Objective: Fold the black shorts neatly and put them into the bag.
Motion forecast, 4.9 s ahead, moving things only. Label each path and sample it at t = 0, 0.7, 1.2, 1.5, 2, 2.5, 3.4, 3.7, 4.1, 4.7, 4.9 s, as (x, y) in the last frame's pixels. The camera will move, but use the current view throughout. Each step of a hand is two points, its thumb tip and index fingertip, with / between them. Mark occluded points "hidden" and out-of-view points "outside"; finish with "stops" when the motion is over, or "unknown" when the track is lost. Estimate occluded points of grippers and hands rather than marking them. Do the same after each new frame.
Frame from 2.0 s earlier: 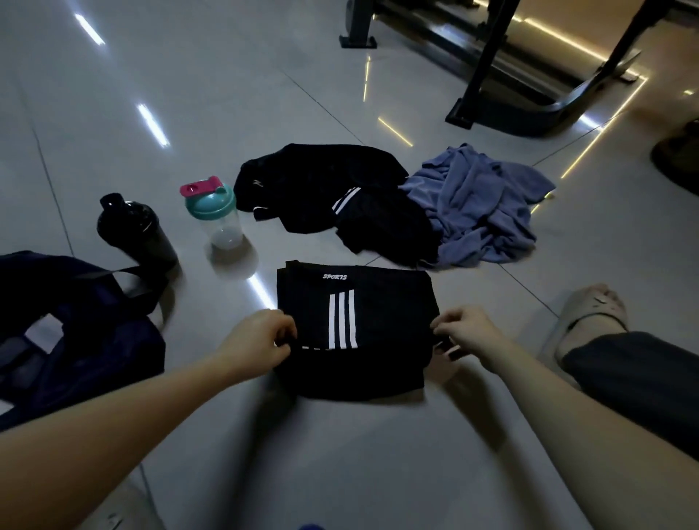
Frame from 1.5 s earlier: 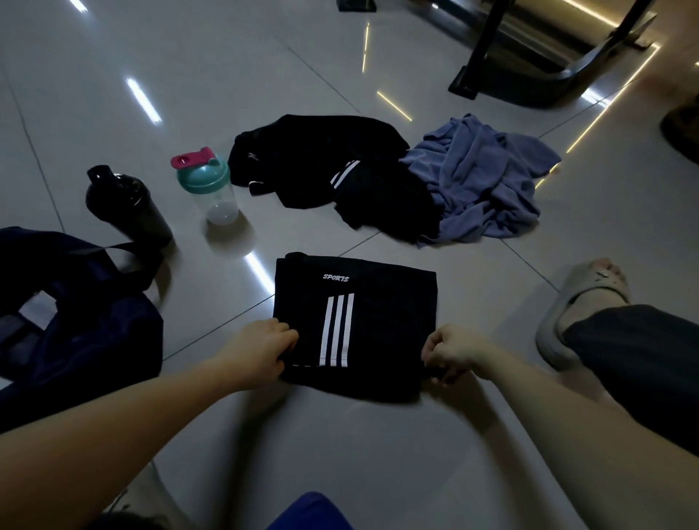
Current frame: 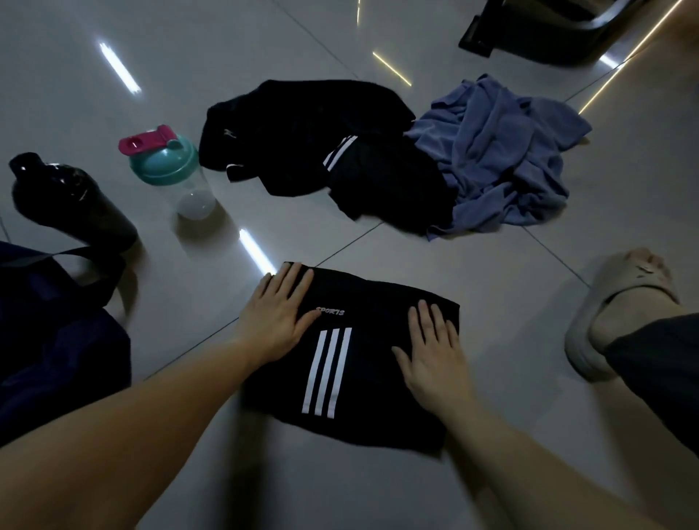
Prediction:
black garment with SPORTS logo and white stripes: (355, 358) (360, 355) (367, 357) (399, 355) (406, 370) (402, 378) (408, 372) (389, 380) (387, 386) (398, 375) (398, 369)
left hand: (319, 305)/(308, 267) (306, 356)/(260, 344) (299, 360)/(298, 351) (368, 357)/(361, 350) (382, 403)/(374, 353) (356, 445)/(373, 399) (354, 415)/(355, 403) (336, 447)/(343, 415) (329, 448)/(338, 421) (358, 385)/(346, 383) (357, 371)/(360, 367)
right hand: (396, 344)/(416, 310) (342, 413)/(362, 352) (351, 424)/(357, 372) (392, 368)/(375, 365) (427, 341)/(436, 327) (448, 339)/(452, 332) (408, 442)/(408, 386) (413, 460)/(403, 408) (419, 435)/(411, 423) (422, 416)/(423, 360) (421, 368)/(429, 363)

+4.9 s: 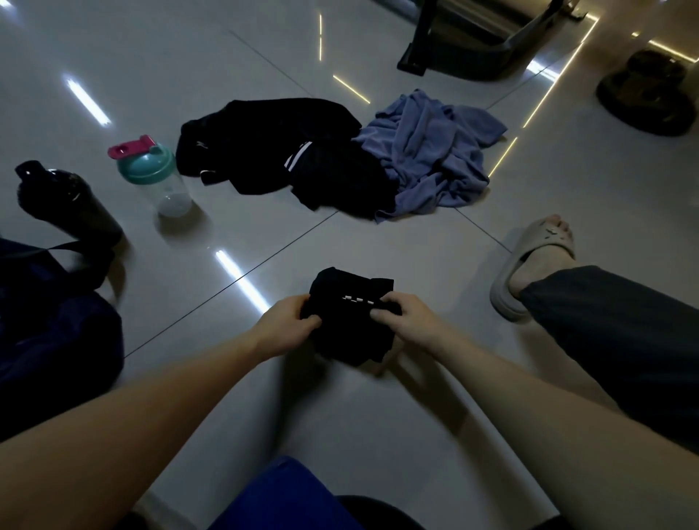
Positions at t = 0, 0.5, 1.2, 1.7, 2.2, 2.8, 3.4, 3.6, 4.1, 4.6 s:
black garment with SPORTS logo and white stripes: (351, 317) (347, 313) (347, 312) (333, 313) (315, 342) (244, 280) outside outside outside outside
left hand: (316, 320)/(320, 319) (317, 292)/(311, 299) (346, 336)/(337, 290) (321, 311)/(298, 286) (317, 318)/(303, 324) (231, 270)/(246, 240) outside outside outside outside
right hand: (369, 315)/(376, 312) (366, 289)/(373, 290) (358, 275)/(368, 262) (340, 315)/(350, 282) (325, 336)/(336, 317) (247, 293)/(249, 244) outside outside outside outside

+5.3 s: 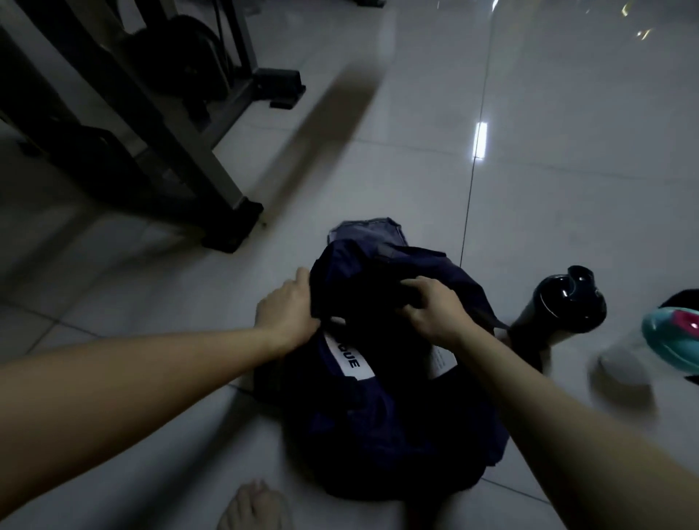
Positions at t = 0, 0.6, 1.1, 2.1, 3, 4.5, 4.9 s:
black garment with SPORTS logo and white stripes: (374, 311) (349, 324) (344, 336) (336, 326) (338, 341) (358, 356) (368, 353)
left hand: (320, 318)/(306, 289) (304, 319)/(303, 319) (308, 322)/(311, 324) (303, 296)/(291, 288) (288, 346)/(323, 317) (365, 394)/(373, 336) (377, 390)/(389, 337)
right hand: (397, 305)/(391, 288) (371, 322)/(362, 305) (344, 341)/(350, 299) (327, 341)/(329, 312) (350, 353)/(332, 319) (460, 331)/(462, 328) (486, 322)/(489, 316)

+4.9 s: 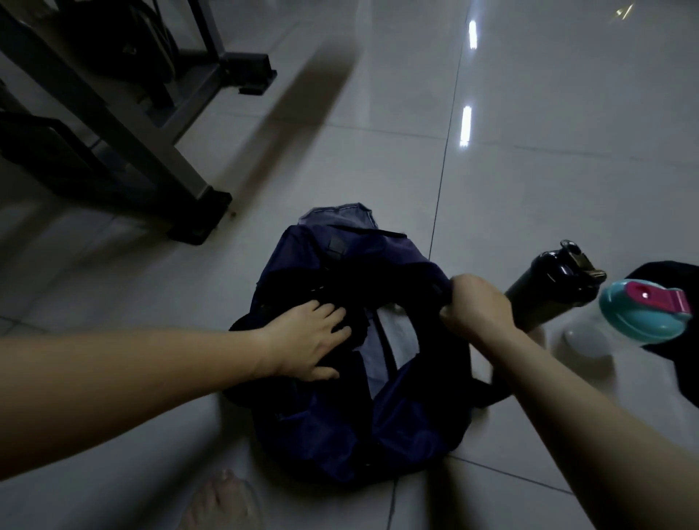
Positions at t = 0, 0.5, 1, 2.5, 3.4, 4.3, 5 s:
navy duffel bag: (360, 352) (361, 352) (363, 355) (487, 307) hidden hidden hidden
left hand: (342, 375)/(355, 322) (336, 384)/(354, 330) (351, 369)/(362, 325) outside outside unknown
right hand: (448, 303)/(452, 296) (421, 314)/(427, 303) (441, 315)/(438, 299) outside outside unknown

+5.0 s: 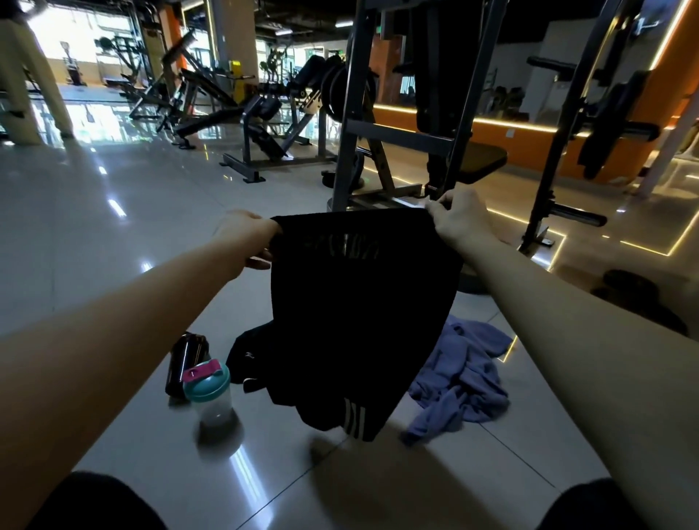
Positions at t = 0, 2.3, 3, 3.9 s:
black shorts with white hem stripes: (358, 311) (343, 330) (346, 353) (329, 349)
left hand: (277, 236)/(279, 239) (243, 245)/(252, 251) (246, 283)/(242, 296) (228, 258)/(259, 257)
right hand: (427, 199)/(428, 210) (438, 239)/(441, 241) (435, 266)/(441, 272) (427, 281)/(418, 277)

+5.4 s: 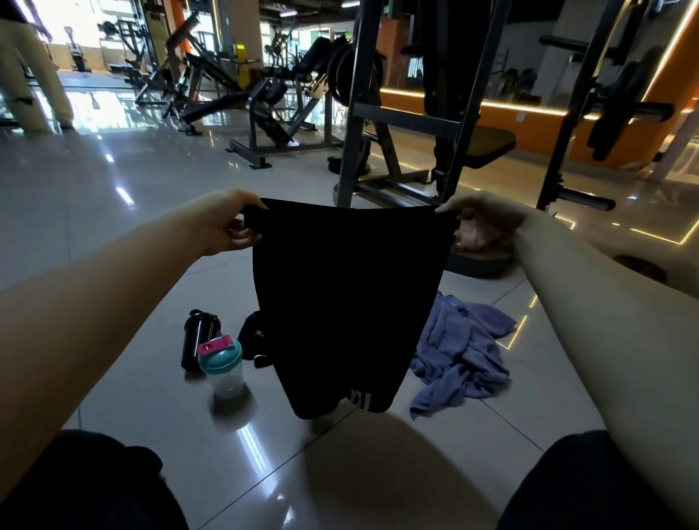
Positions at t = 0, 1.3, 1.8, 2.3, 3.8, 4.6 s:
black shorts with white hem stripes: (347, 301) (359, 307) (353, 315) (348, 273) (356, 491) (354, 463)
left hand: (265, 212)/(261, 215) (287, 181)/(301, 205) (284, 226)/(280, 237) (274, 208)/(281, 213) (292, 425)/(295, 430) (303, 391)/(303, 397)
right hand: (437, 212)/(433, 211) (454, 209)/(453, 205) (447, 228)/(440, 228) (434, 204)/(426, 202) (440, 437)/(442, 443) (423, 412)/(417, 411)

